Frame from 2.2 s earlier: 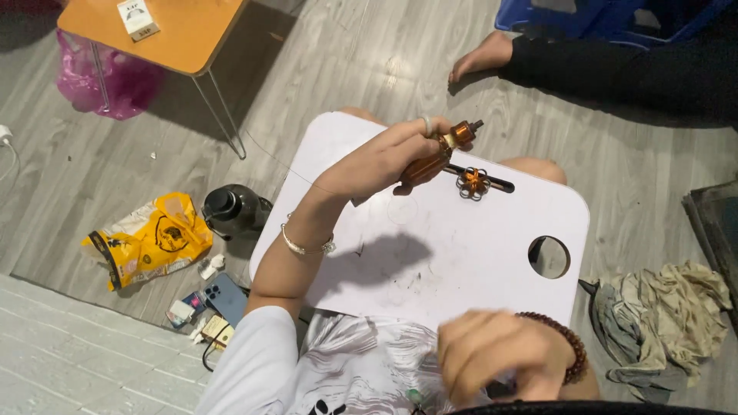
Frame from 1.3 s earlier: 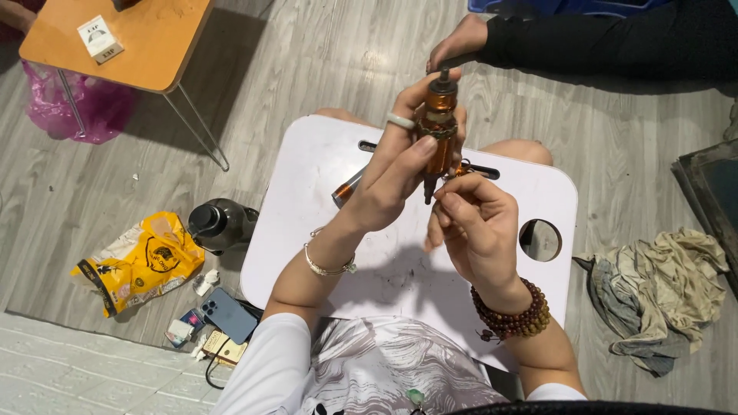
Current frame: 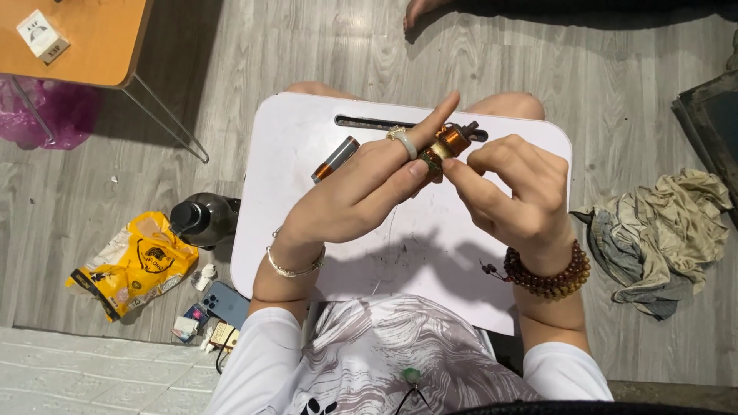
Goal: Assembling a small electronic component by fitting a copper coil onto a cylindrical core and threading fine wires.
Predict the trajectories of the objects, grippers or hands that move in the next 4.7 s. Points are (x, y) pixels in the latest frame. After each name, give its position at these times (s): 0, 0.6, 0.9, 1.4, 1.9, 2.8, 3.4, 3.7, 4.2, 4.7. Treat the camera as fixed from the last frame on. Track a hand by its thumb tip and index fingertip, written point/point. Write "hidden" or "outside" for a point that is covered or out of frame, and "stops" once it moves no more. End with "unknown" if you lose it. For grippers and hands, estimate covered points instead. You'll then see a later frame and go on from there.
copper-wound motor armature: (436, 156) (432, 169) (431, 159) (429, 159) (430, 160) (432, 163) (419, 118) (418, 123) (463, 142) (485, 141)
thin copper wire: (389, 236) (375, 248) (369, 254) (358, 263) (366, 247) (372, 230) hidden hidden hidden hidden
left hand: (421, 165)/(452, 99) (416, 177)/(453, 135) (410, 174)/(446, 125) (409, 172)/(443, 121) (410, 171)/(441, 121) (415, 165)/(455, 130) (411, 126)/(420, 38) (411, 135)/(415, 43) (455, 162)/(459, 89) (467, 169)/(481, 94)
right hand: (451, 160)/(446, 165) (462, 206)/(458, 194) (433, 187)/(426, 178) (427, 179)/(429, 184) (433, 177)/(431, 175) (438, 173)/(445, 173) (425, 182)/(427, 180) (429, 179)/(429, 175) (472, 167)/(485, 145) (490, 158)/(500, 148)

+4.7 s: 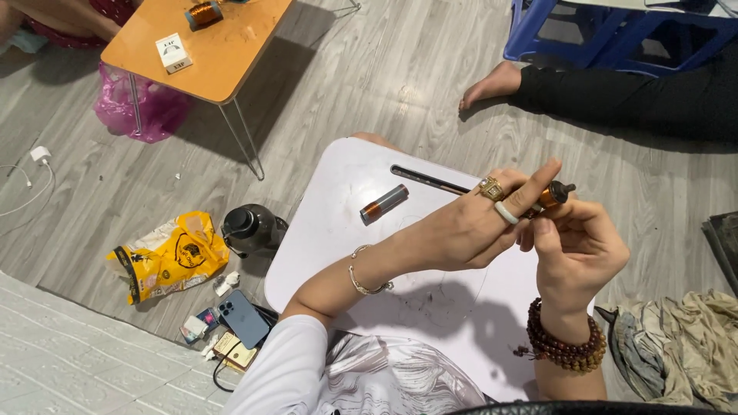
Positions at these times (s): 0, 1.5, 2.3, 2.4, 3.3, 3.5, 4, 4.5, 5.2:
copper-wound motor armature: (544, 202) (510, 206) (481, 233) (484, 233) (498, 192) (490, 185) (491, 187) (461, 172) (451, 178)
thin copper wire: hidden (454, 262) (407, 267) (412, 266) (458, 251) (465, 233) (469, 236) (460, 221) (459, 232)
left hand: (522, 223)/(550, 163) (493, 215)/(531, 171) (474, 237)/(510, 219) (478, 237)/(510, 223) (487, 193)/(523, 149) (484, 190)/(512, 128) (482, 204)/(508, 131) (456, 188)/(464, 110) (442, 189)/(451, 111)
right hand: (541, 220)/(552, 212) (509, 229)/(515, 224) (494, 237)/(492, 243) (496, 235)/(493, 242) (503, 231)/(511, 226) (472, 239)/(475, 234) (475, 241)/(475, 239) (474, 236)/(461, 234) (469, 257)/(459, 245)

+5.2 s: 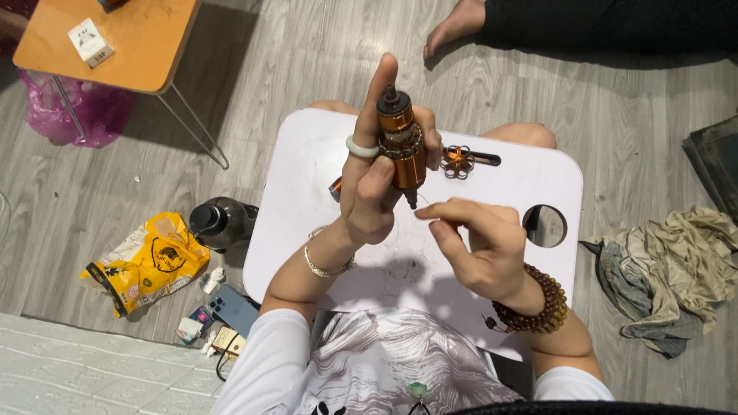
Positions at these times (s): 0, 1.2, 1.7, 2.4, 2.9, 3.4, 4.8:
copper-wound motor armature: (402, 144) (425, 169) (432, 169) (472, 190) (469, 191) (473, 189) (474, 190)
thin copper wire: (423, 201) hidden hidden (425, 242) (420, 246) (426, 244) hidden
left hand: (394, 159)/(391, 64) (419, 188)/(422, 96) (422, 184)/(433, 80) (462, 187)/(478, 97) (463, 189)/(473, 103) (469, 186)/(480, 101) (469, 184)/(477, 101)
right hand: (437, 226)/(425, 215) (433, 219)/(430, 212) (472, 205)/(477, 197) (475, 204)/(506, 165) (473, 199)/(505, 164) (477, 198)/(509, 164) (470, 200)/(501, 164)

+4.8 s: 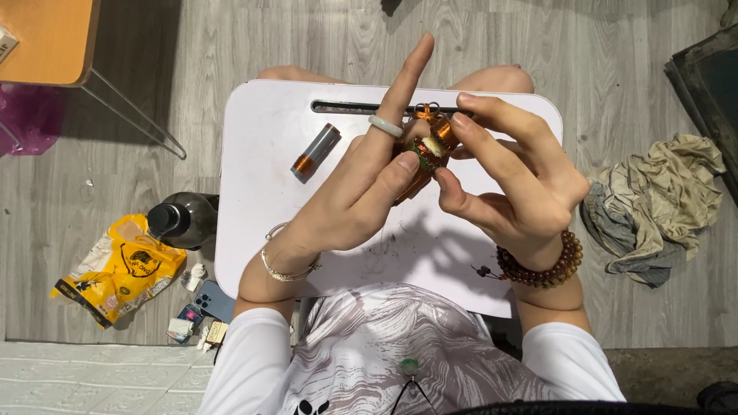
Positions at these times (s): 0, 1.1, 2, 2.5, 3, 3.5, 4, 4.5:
copper-wound motor armature: (428, 153) (422, 153) (417, 152) (411, 147) (406, 147) (379, 129) (346, 104) (375, 132)
thin copper wire: hidden hidden hidden (438, 145) (433, 144) (402, 148) hidden hidden
left hand: (418, 150)/(420, 43) (410, 160)/(422, 52) (411, 169)/(422, 51) (411, 163)/(416, 48) (402, 159)/(423, 73) (366, 150)/(402, 79) (341, 107)/(375, 32) (371, 127)/(391, 96)
right hand: (427, 164)/(456, 119) (430, 177)/(439, 164) (430, 175)/(440, 161) (452, 139)/(463, 133) (432, 152)/(447, 142) (538, 172)/(520, 151) outside (493, 153)/(467, 153)

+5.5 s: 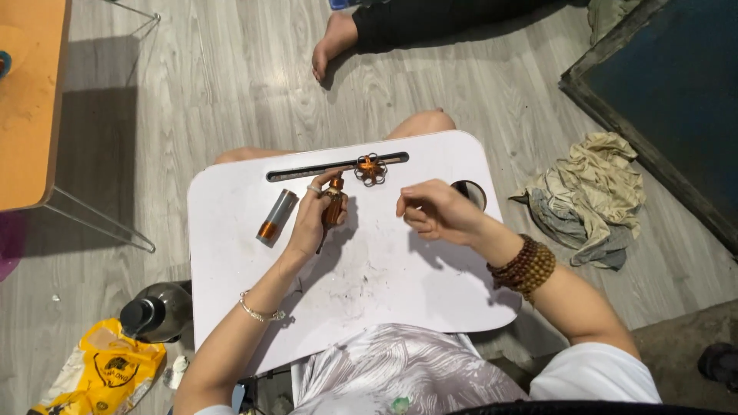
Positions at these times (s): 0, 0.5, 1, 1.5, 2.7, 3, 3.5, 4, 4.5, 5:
copper-wound motor armature: (332, 204) (331, 212) (341, 210) (341, 172) (323, 182) (332, 195) (340, 192) (328, 194) (320, 181) (338, 172)
left hand: (328, 203)/(339, 177) (326, 208)/(338, 181) (335, 205)/(350, 176) (334, 176)/(350, 128) (310, 171)/(343, 128) (316, 180)/(354, 142) (334, 182)/(367, 149) (317, 187)/(353, 150) (315, 181)/(343, 150) (331, 186)/(349, 148)
right hand: (411, 185)/(405, 214) (400, 189)/(406, 187) (369, 208)/(362, 185) (358, 175)/(352, 171) (448, 149)/(446, 157) (397, 201)/(380, 172) (489, 165)/(491, 159) (500, 161)/(506, 139) (417, 170)/(409, 158) (362, 167)/(351, 163)

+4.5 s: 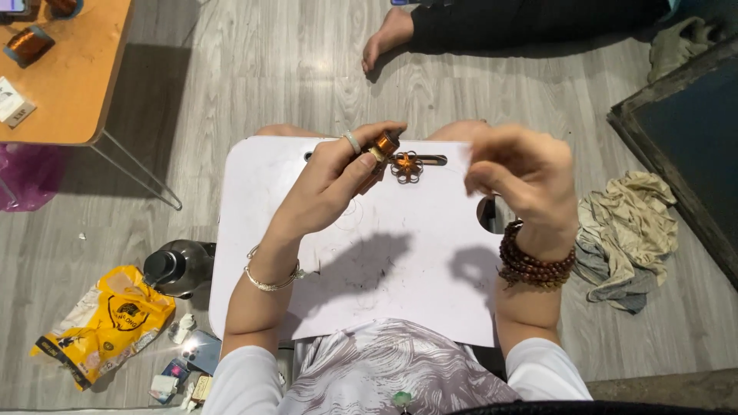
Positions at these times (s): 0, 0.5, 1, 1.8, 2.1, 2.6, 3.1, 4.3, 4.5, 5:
copper-wound motor armature: (376, 156) (391, 151) (385, 155) (346, 136) (339, 136) (342, 140) (345, 141) (373, 144) (377, 147) (373, 165)
thin copper wire: hidden hidden hidden (406, 93) (409, 99) (418, 90) (431, 91) (459, 86) (431, 74) (425, 73)
left hand: (372, 153)/(403, 128) (383, 163)/(406, 129) (382, 161)/(401, 134) (323, 131)/(322, 75) (323, 138)/(313, 79) (334, 142)/(312, 85) (341, 145)/(316, 91) (384, 154)/(366, 103) (385, 164)/(374, 105) (382, 179)/(372, 118)
right hand: (474, 160)/(467, 147) (415, 150)/(405, 144) (430, 132)/(419, 127) (375, 182)/(384, 157) (373, 184)/(371, 177) (375, 190)/(376, 169) (379, 191)/(376, 185) (390, 187)/(394, 183) (387, 194)/(395, 190) (395, 196)/(401, 196)

